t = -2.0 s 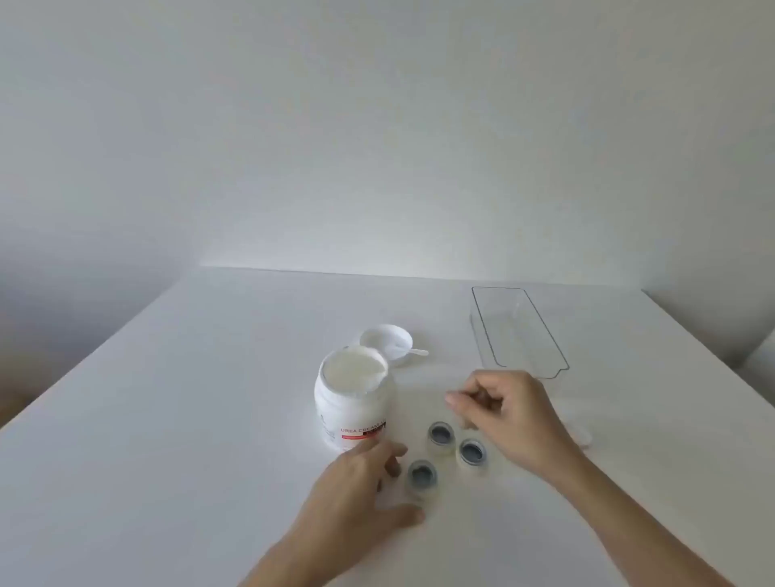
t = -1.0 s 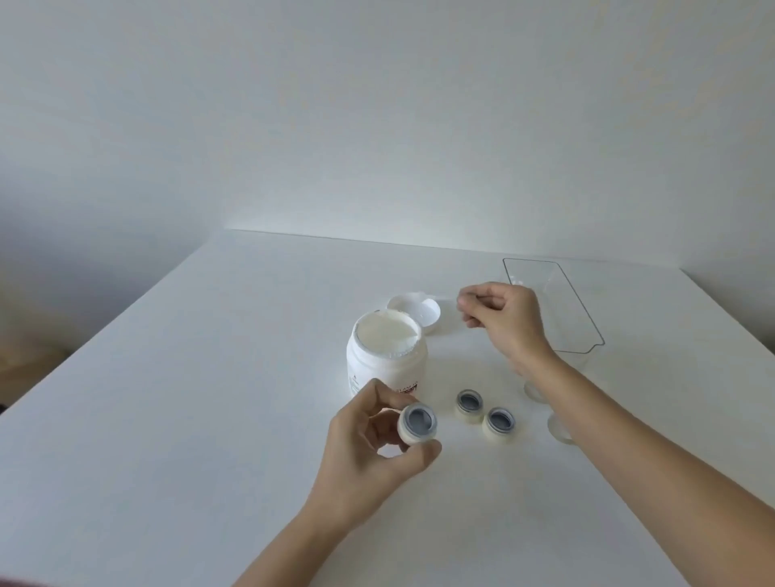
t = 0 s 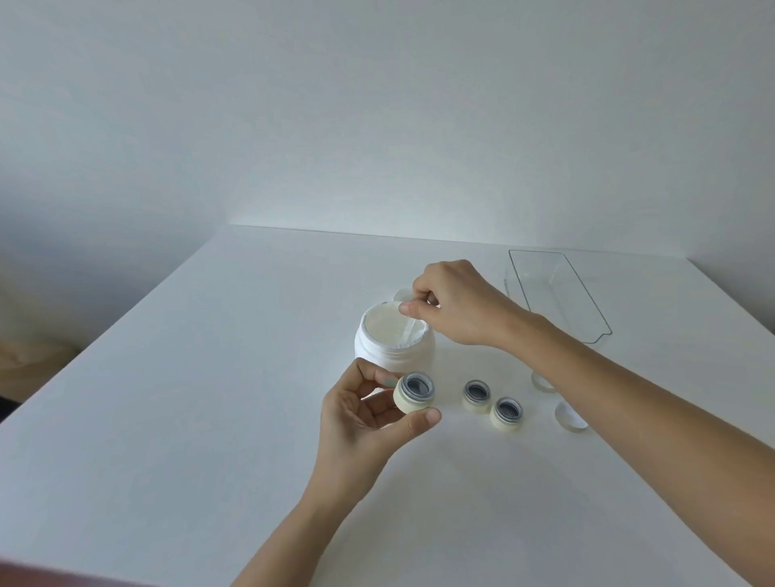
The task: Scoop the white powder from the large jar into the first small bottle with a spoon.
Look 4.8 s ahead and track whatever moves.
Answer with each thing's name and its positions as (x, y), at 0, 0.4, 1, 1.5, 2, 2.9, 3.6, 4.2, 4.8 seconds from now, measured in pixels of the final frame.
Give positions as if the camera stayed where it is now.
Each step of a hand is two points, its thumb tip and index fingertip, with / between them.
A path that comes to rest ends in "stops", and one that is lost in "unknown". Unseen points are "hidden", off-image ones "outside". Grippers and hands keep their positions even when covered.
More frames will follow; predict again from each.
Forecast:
small cream-colored bottle with silver rim: (414, 392) (408, 384) (399, 380) (395, 376) (395, 376) (405, 374) (394, 369) stops
small white plastic spoon: (408, 327) (417, 311) (427, 336) (425, 367) (441, 321) (407, 322) (422, 331) (432, 329) (430, 364)
left hand: (437, 418)/(401, 393) (428, 409)/(401, 384) (418, 399)/(394, 380) (415, 393)/(395, 377) (416, 396)/(394, 378) (417, 392)/(398, 372) (410, 386)/(395, 354) (411, 388)/(398, 360) (408, 389)/(399, 365)
right hand: (401, 303)/(436, 314) (435, 279)/(443, 305) (444, 306)/(458, 338) (461, 345)/(458, 351) (479, 297)/(483, 307) (424, 287)/(442, 314) (439, 301)/(452, 330) (458, 291)/(468, 318) (464, 351)/(470, 347)

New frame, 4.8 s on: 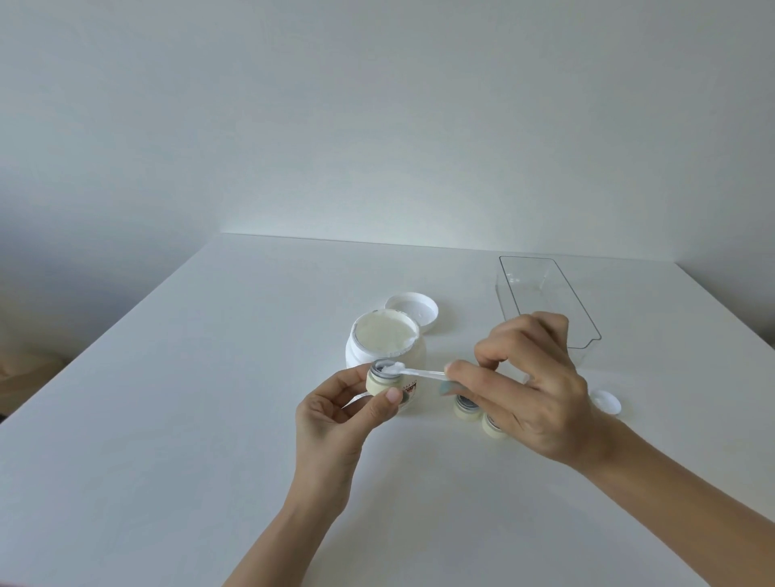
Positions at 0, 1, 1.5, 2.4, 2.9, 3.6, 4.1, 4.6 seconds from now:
small white plastic spoon: (418, 373) (403, 327) (406, 321) (397, 351) (415, 366) (400, 325) (399, 329) (407, 315)
left hand: (397, 398)/(389, 373) (403, 400)/(392, 373) (399, 395)/(390, 369) (387, 388)/(380, 366) stops
right hand: (451, 359)/(458, 355) (393, 301)/(423, 315) (420, 288)/(429, 314) (419, 316)/(427, 328) (450, 353)/(454, 353) (390, 298)/(408, 307) (413, 289)/(428, 314) (422, 286)/(434, 310)

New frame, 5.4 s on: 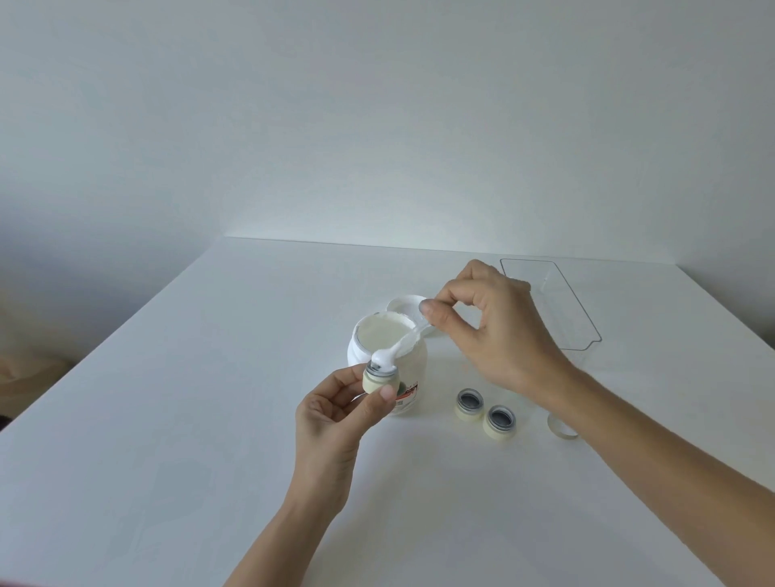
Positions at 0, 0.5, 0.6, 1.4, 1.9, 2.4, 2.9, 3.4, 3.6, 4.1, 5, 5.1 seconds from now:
small cream-colored bottle with silver rim: (380, 376) (381, 376) (382, 376) (384, 377) (387, 378) (384, 376) (384, 377) (384, 378) (382, 377) (384, 377) (397, 381) (404, 388)
small white plastic spoon: (403, 343) (412, 374) (416, 374) (403, 328) (405, 331) (415, 314) (417, 348) (410, 344) (406, 360) (426, 369) (401, 336) (403, 334)
left hand: (389, 392)/(382, 372) (389, 390)/(385, 375) (390, 391)/(386, 373) (394, 392)/(388, 369) (396, 394)/(385, 374) (397, 396)/(387, 372) (398, 395)/(388, 370) (389, 389)/(387, 375) (386, 388)/(387, 377) (388, 390)/(388, 378) (397, 393)/(390, 379) (403, 401)/(399, 392)
right hand: (421, 302)/(430, 322) (442, 367)/(450, 361) (449, 367)/(459, 362) (390, 291)/(407, 303) (416, 294)/(434, 319) (431, 294)/(435, 314) (436, 308)/(453, 341) (436, 313)/(445, 329) (437, 331)/(446, 345) (470, 344)/(473, 352) (392, 305)/(419, 324) (405, 297)/(426, 322)

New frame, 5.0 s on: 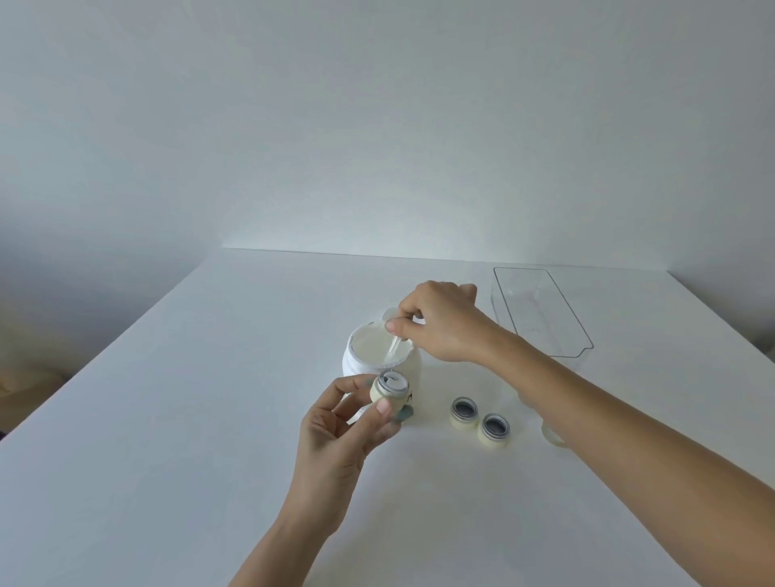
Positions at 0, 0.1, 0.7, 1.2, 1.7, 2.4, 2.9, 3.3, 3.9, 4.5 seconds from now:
small white plastic spoon: (395, 345) (397, 343) (414, 324) (422, 364) (418, 366) (443, 374) (398, 344) (394, 341) (411, 330) (428, 350)
left hand: (390, 403)/(383, 389) (395, 410)/(392, 401) (400, 412)/(389, 383) (401, 412)/(395, 381) (393, 411)/(397, 390) (397, 408)/(396, 389) (393, 410)/(388, 391) (389, 406)/(392, 388) (397, 418)/(388, 385) (397, 413)/(390, 385)
right hand: (385, 315)/(412, 333) (398, 307)/(419, 331) (433, 305)/(436, 327) (441, 332)/(452, 362) (453, 340)/(456, 354) (486, 358)/(490, 362) (384, 317)/(401, 326) (410, 294)/(426, 320) (432, 307)/(439, 333) (453, 315)/(458, 348)

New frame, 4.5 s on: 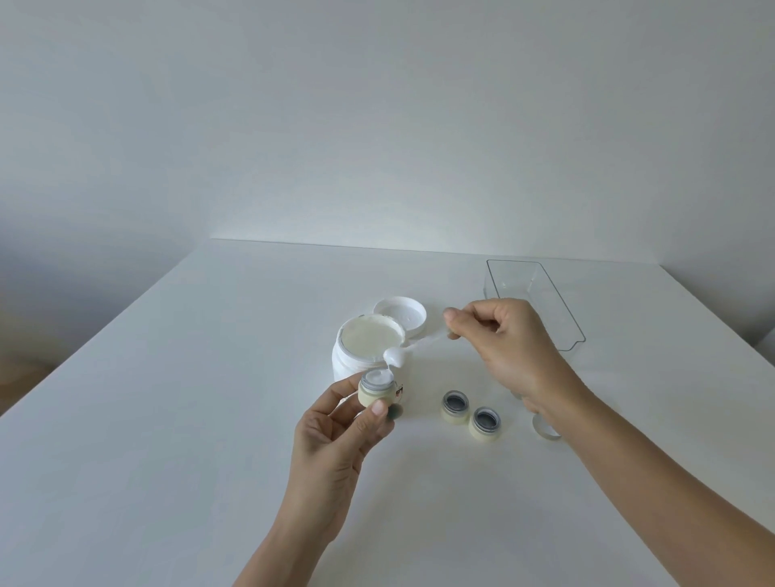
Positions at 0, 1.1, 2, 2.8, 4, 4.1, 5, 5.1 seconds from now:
small cream-colored bottle with silver rim: (377, 387) (376, 388) (390, 397) (377, 392) (377, 392) (378, 391) stops
small white plastic spoon: (419, 344) (439, 354) (423, 363) (406, 323) (412, 325) (413, 331) (414, 347) (416, 355)
left hand: (386, 408)/(380, 379) (387, 412)/(376, 380) (393, 408)/(390, 388) (360, 390)/(388, 397) (362, 392)/(382, 393) (364, 391)/(384, 392) (383, 402)/(382, 372) (386, 403)/(384, 371)
right hand: (444, 308)/(449, 342) (482, 331)/(485, 363) (453, 332)/(463, 368) (432, 299)/(435, 322) (445, 305)/(442, 325) (443, 312)/(441, 329) (459, 327)/(450, 331) (454, 331)/(446, 338)

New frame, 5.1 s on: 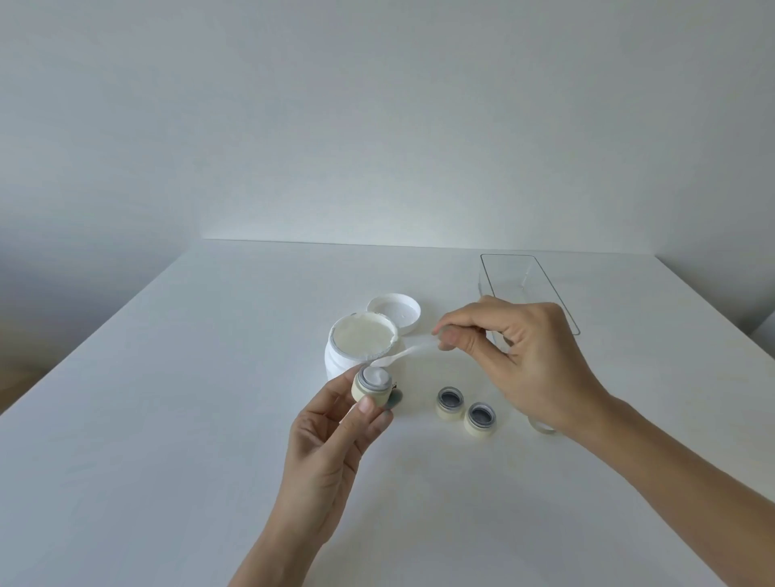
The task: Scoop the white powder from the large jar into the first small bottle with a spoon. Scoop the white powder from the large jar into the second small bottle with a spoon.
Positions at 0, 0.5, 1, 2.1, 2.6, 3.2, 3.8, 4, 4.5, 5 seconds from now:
small cream-colored bottle with silver rim: (372, 385) (374, 388) (369, 389) (366, 383) (368, 385) (367, 384) (370, 386) (393, 407) (498, 471) (496, 473)
small white plastic spoon: (407, 352) (408, 362) (413, 373) (404, 359) (416, 349) (420, 371) (440, 369) (499, 350) (548, 364) (561, 355)
left hand: (377, 401)/(375, 369) (377, 408)/(374, 370) (380, 413)/(367, 377) (365, 405)/(376, 384) (370, 401)/(377, 372) (371, 403)/(369, 365) (376, 410)/(370, 376) (406, 436)/(384, 406) (512, 508)/(499, 453) (471, 431)/(491, 381)
right hand: (445, 328)/(437, 334) (450, 336)/(439, 344) (452, 345)/(443, 361) (444, 347)/(430, 341) (454, 334)/(442, 335) (460, 346)/(450, 355) (481, 348)/(467, 351) (549, 342)/(530, 348) (586, 372)/(573, 371) (598, 383)/(575, 371)

